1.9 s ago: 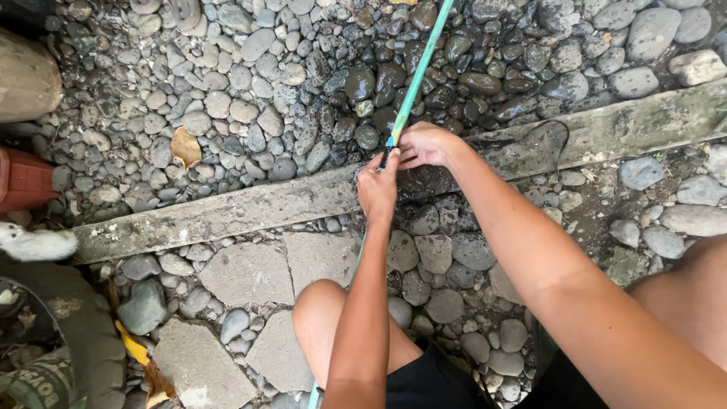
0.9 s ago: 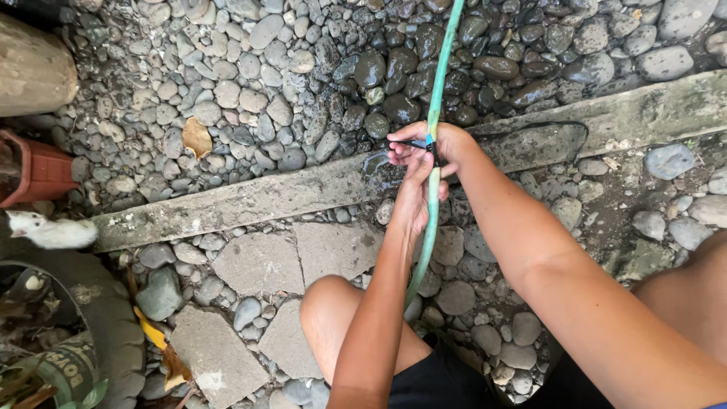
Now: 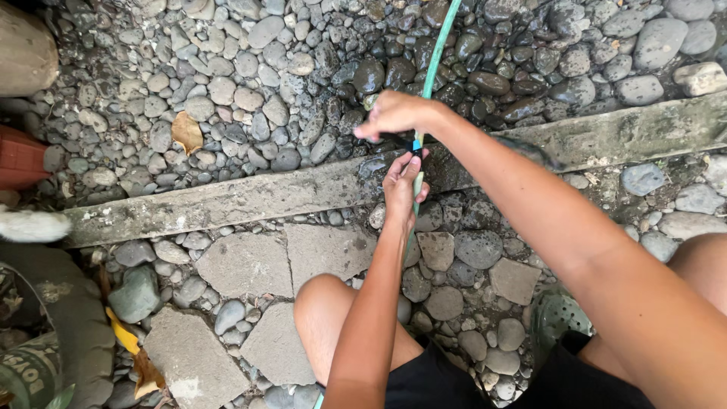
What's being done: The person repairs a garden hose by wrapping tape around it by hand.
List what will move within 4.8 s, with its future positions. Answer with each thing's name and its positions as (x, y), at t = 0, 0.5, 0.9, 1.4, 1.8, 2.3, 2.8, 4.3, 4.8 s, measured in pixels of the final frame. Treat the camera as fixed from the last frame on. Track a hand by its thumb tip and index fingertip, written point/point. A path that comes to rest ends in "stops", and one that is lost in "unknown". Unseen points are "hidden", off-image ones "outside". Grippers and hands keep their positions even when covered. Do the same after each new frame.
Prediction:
green garden hose: (420, 136) (411, 126) (411, 123) (417, 122) (431, 129) (429, 131) (428, 130) (421, 180) (420, 175)
black rubber tape strip: (418, 152) (421, 132) (444, 155) (415, 148) (431, 157) (421, 157) (430, 161) (425, 162) (421, 151)

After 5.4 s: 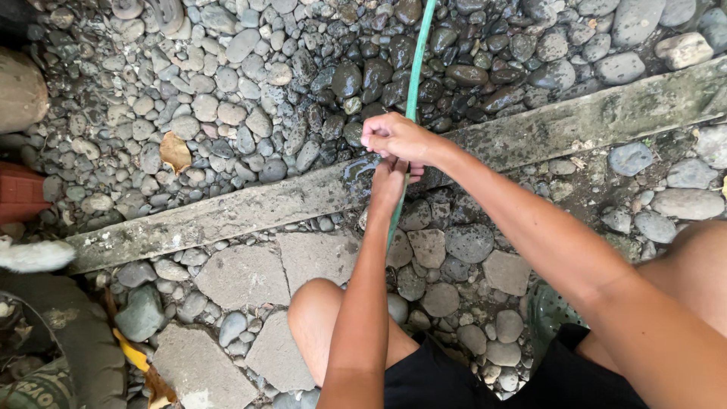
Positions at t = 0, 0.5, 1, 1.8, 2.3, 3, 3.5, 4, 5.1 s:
green garden hose: (411, 111) (409, 121) (422, 120) (421, 136) (422, 136) (414, 184) (413, 135) (410, 133) (407, 131)
black rubber tape strip: (403, 166) (412, 144) (422, 148) (417, 160) (420, 161) (416, 160) (410, 156) (406, 155) (403, 158)
left hand: (404, 156)/(413, 151) (401, 153)/(409, 152) (408, 146)/(418, 159) (407, 151)/(438, 147) (412, 150)/(416, 143) (405, 148)/(414, 143) (401, 145)/(412, 140) (397, 144)/(409, 138) (396, 150)/(405, 144)
right hand: (364, 144)/(370, 150) (433, 134)/(453, 144) (446, 139)/(453, 152) (418, 135)/(414, 145) (438, 137)/(416, 143) (392, 150)/(407, 144) (381, 120)/(382, 130) (389, 117)/(396, 117) (497, 36)/(490, 11)

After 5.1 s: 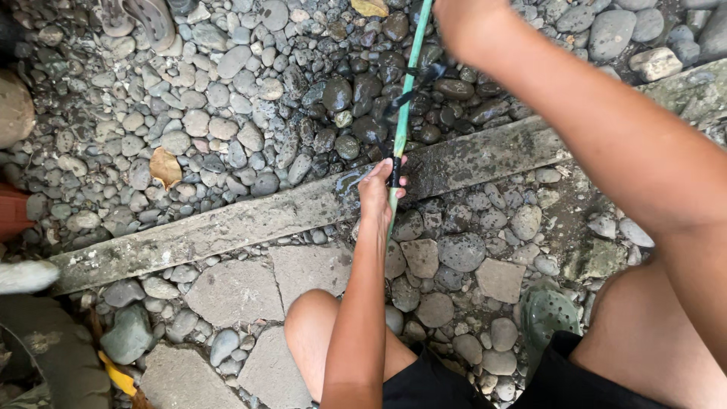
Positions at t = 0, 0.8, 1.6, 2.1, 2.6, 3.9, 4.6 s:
green garden hose: (399, 143) (405, 131) (409, 155) (407, 134) (404, 157) (410, 148) (411, 152)
black rubber tape strip: (395, 169) (398, 173) (403, 175) (402, 171) (400, 176) (406, 176) (407, 180)
left hand: (388, 161)/(397, 155) (391, 162)/(401, 158) (397, 166)/(405, 162) (393, 165)/(401, 160) (393, 166)/(401, 161) (401, 163)/(408, 167) (398, 170)/(411, 178)
right hand: (482, 51)/(474, 28) (398, 144)/(403, 156) (394, 152)/(395, 141) (474, 84)/(483, 61) (390, 148)/(399, 151) (435, 183)/(429, 179) (419, 180)/(414, 179)

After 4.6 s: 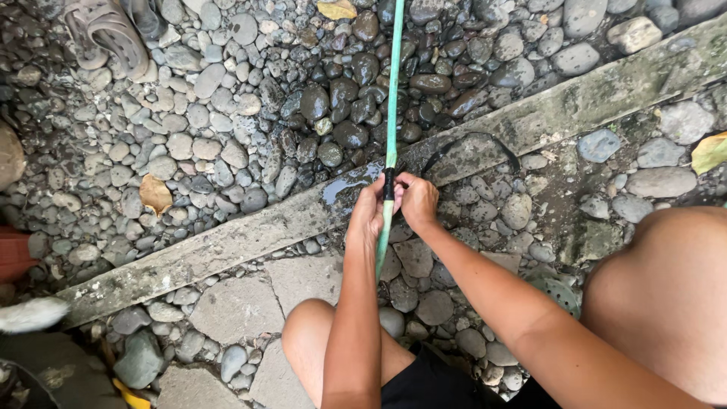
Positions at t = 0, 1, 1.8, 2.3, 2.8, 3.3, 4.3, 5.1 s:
green garden hose: (391, 155) (390, 110) (379, 150) (379, 140) (398, 143) (395, 160) (381, 141) (380, 153)
black rubber tape strip: (390, 183) (387, 191) (379, 182) (390, 171) (398, 176) (394, 188) (377, 201) (369, 202)
left hand: (380, 173)/(394, 180) (380, 175)/(380, 173) (371, 182)/(377, 171) (369, 172)/(376, 169) (382, 176)/(388, 179) (387, 176)/(406, 173) (369, 184)/(382, 184) (375, 205)/(383, 216)
right hand: (402, 181)/(397, 181) (368, 170)/(385, 161) (387, 181)/(387, 190) (445, 137)/(438, 157) (436, 158)/(440, 168) (357, 169)/(347, 166) (351, 179)/(369, 186) (349, 187)/(355, 191)

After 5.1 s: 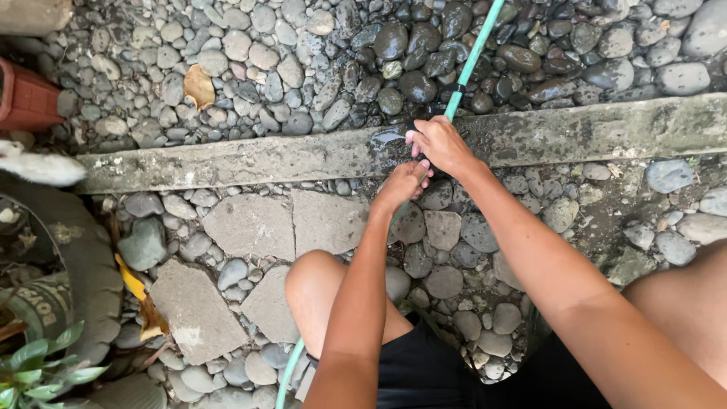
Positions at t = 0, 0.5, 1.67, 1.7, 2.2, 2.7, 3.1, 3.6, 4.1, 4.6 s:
green garden hose: (451, 111) (464, 113) (466, 129) (465, 128) (472, 97) (455, 119) (465, 121) (441, 116) (431, 118) (431, 114)
black rubber tape strip: (424, 158) (449, 137) (455, 156) (455, 155) (477, 89) (444, 145) (457, 143) (438, 148) (451, 160) (422, 136)
left hand: (426, 163)/(429, 178) (440, 161)/(438, 153) (448, 158)/(464, 155) (446, 158)/(461, 154) (441, 159)/(453, 153) (428, 152)/(444, 148) (435, 157)/(450, 156) (423, 146)/(435, 149) (419, 145)/(422, 152) (416, 140)/(422, 146)
right hand: (412, 135)/(414, 141) (454, 140)/(447, 154) (469, 172)/(435, 153) (468, 174)/(433, 152) (429, 147)/(449, 147) (454, 138)/(446, 151) (449, 151)/(463, 158) (474, 149)/(480, 180) (482, 171)/(485, 164) (433, 145)/(426, 146)

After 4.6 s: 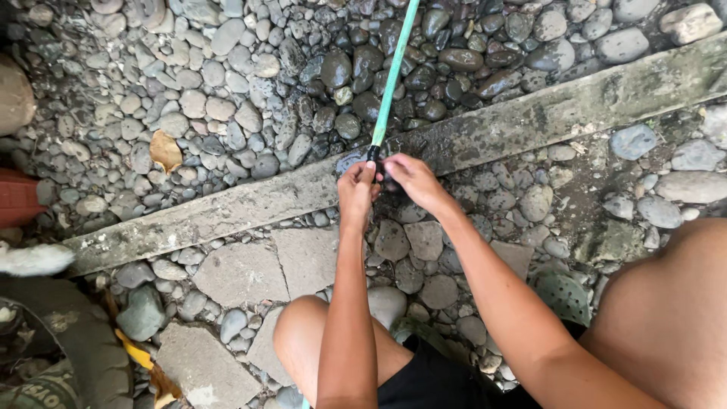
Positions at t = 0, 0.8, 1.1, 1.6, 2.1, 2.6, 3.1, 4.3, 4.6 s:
green garden hose: (378, 135) (400, 145) (391, 142) (398, 143) (394, 127) (396, 146) (389, 144) (372, 142) (384, 146)
black rubber tape strip: (375, 158) (393, 171) (389, 170) (393, 171) (351, 178) (390, 174) (387, 174) (368, 169) (378, 169)
left hand: (370, 163)/(378, 167) (387, 172)/(396, 175) (381, 170)/(387, 173) (383, 174)/(393, 171) (377, 179)/(390, 185) (387, 190)/(390, 193) (383, 180)/(385, 191) (365, 177)/(374, 179) (375, 180)/(385, 182)
right hand: (386, 165)/(381, 166) (392, 186)/(397, 195) (380, 182)/(367, 180) (395, 177)/(388, 167) (349, 178)/(349, 176) (400, 188)/(396, 183) (417, 188)/(410, 180) (387, 186)/(388, 190) (384, 201)/(386, 203)

